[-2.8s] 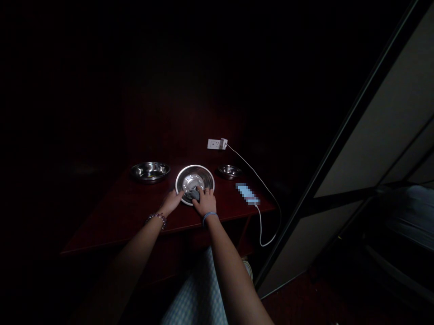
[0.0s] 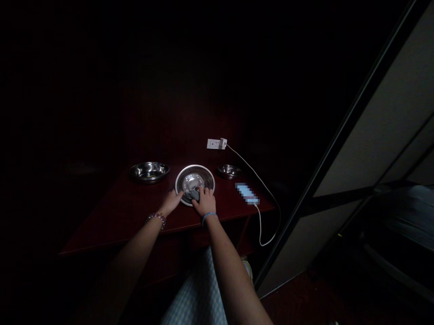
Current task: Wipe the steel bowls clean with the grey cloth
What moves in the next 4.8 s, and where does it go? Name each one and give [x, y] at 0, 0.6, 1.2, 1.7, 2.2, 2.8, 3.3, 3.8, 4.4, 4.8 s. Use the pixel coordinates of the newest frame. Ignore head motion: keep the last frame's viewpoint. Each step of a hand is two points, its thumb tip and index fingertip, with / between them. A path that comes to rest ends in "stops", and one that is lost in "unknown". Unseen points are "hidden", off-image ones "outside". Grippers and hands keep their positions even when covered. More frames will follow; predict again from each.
right hand: [193, 200]/[198, 188] [193, 199]/[200, 184] [193, 199]/[198, 187] [193, 199]/[200, 186] [193, 200]/[198, 187] [193, 200]/[198, 187] [193, 199]/[197, 186] [196, 198]/[196, 187] [188, 199]/[190, 191] [189, 196]/[190, 193]

